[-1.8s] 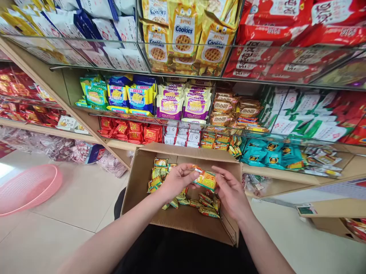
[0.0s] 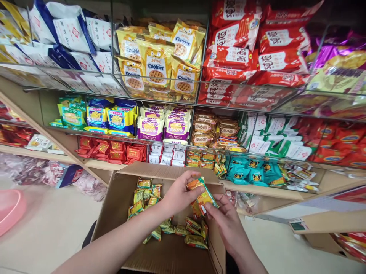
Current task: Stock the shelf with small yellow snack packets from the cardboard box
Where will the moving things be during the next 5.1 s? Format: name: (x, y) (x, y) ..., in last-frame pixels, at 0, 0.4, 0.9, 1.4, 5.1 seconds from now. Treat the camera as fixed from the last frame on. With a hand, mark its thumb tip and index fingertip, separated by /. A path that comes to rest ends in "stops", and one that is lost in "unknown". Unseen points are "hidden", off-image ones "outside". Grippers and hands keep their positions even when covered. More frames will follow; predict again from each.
open cardboard box: (160, 225) (163, 222) (167, 223) (169, 226) (171, 221)
bunch of yellow-orange snack packets: (201, 194) (231, 182) (223, 171) (222, 173) hidden
left hand: (206, 189)/(203, 178) (171, 164)/(170, 163) (170, 171)/(169, 170) (175, 178)/(173, 173) (165, 188)/(175, 177)
right hand: (207, 203)/(208, 197) (234, 190)/(236, 187) (224, 175)/(227, 173) (226, 176)/(229, 177) unknown

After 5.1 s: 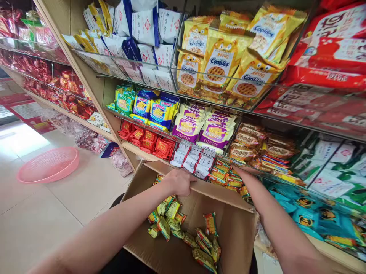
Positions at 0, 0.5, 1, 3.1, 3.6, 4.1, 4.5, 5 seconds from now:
open cardboard box: (186, 225) (185, 231) (182, 228) (188, 217) (189, 212) (190, 215) (184, 222) (181, 226)
left hand: (188, 190)/(199, 181) (191, 191)/(198, 184) (193, 194)/(196, 185) (197, 175)/(195, 177) (195, 175)/(195, 177) (197, 175)/(195, 176) (198, 176)/(195, 179) (198, 178)/(194, 180)

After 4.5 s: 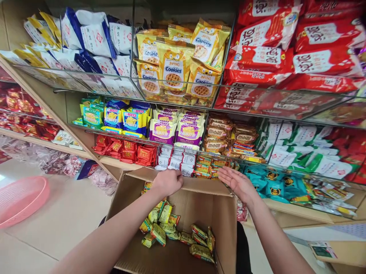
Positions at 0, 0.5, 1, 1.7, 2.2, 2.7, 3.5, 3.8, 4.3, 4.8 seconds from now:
open cardboard box: (174, 225) (172, 229) (169, 224) (167, 228) (167, 234) (167, 234) (174, 214) stops
bunch of yellow-orange snack packets: (199, 234) (199, 234) hidden hidden (193, 216) (213, 219) (218, 169) (216, 171) (217, 168) (217, 171)
left hand: (182, 177)/(180, 180) (182, 178)/(180, 181) (187, 184)/(178, 189) (186, 182)/(180, 185) (189, 227)/(191, 208) (199, 220)/(201, 206) (183, 176)/(181, 180) stops
right hand: (228, 171)/(224, 167) (217, 172)/(214, 175) (191, 227)/(186, 221) unknown

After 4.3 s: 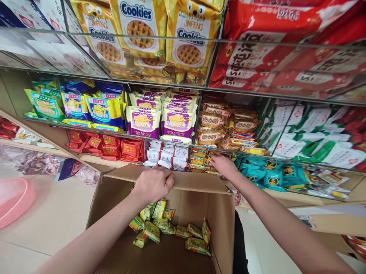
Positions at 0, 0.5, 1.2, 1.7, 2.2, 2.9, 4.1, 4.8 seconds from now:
open cardboard box: (164, 223) (162, 222) (163, 221) (163, 220) (162, 222) (157, 233) (152, 267) (164, 237)
bunch of yellow-orange snack packets: (197, 245) (197, 245) (197, 245) (197, 245) (197, 245) hidden (209, 230) (226, 156)
left hand: (172, 176)/(171, 180) (171, 176)/(171, 179) (172, 175)/(172, 179) (171, 176)/(172, 178) (172, 175)/(171, 178) (172, 179)/(168, 181) (212, 247)/(206, 232) (175, 175)/(173, 176)
right hand: (210, 164)/(212, 162) (211, 170)/(212, 168) (214, 173)/(212, 173) (212, 169)/(211, 171) (216, 165)/(213, 167) unknown

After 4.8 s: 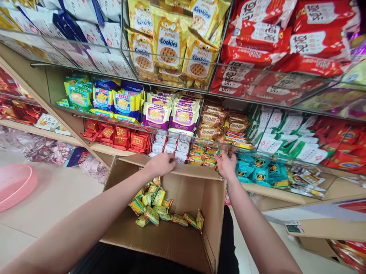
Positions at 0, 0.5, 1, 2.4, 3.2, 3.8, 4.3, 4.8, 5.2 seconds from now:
open cardboard box: (165, 212) (167, 198) (169, 198) (154, 213) (157, 206) (158, 208) stops
bunch of yellow-orange snack packets: (221, 152) hidden hidden (230, 174) (205, 160) (202, 159) hidden hidden hidden
left hand: (177, 162)/(175, 164) (173, 163)/(173, 164) (174, 164)/(173, 164) (160, 179)/(178, 171) (163, 177)/(177, 167) stops

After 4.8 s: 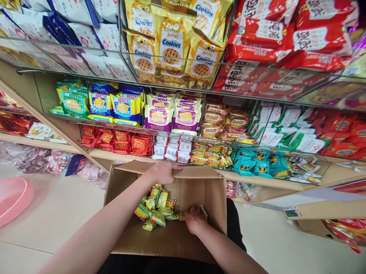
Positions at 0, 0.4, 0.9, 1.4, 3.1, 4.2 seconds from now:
open cardboard box: (167, 212) (167, 211) (170, 211) (165, 203) (165, 203) (173, 213)
bunch of yellow-orange snack packets: (194, 213) (194, 213) (186, 206) (204, 200) (210, 153) hidden
left hand: (171, 179)/(182, 169) (171, 180)/(182, 168) (173, 178)/(181, 166) (209, 204)/(208, 192) (202, 159)/(204, 156) (170, 165)/(167, 166)
right hand: (195, 228)/(189, 216) (192, 215)/(188, 217) (192, 207)/(189, 194) (220, 188)/(215, 189) (217, 158)/(213, 158) unknown

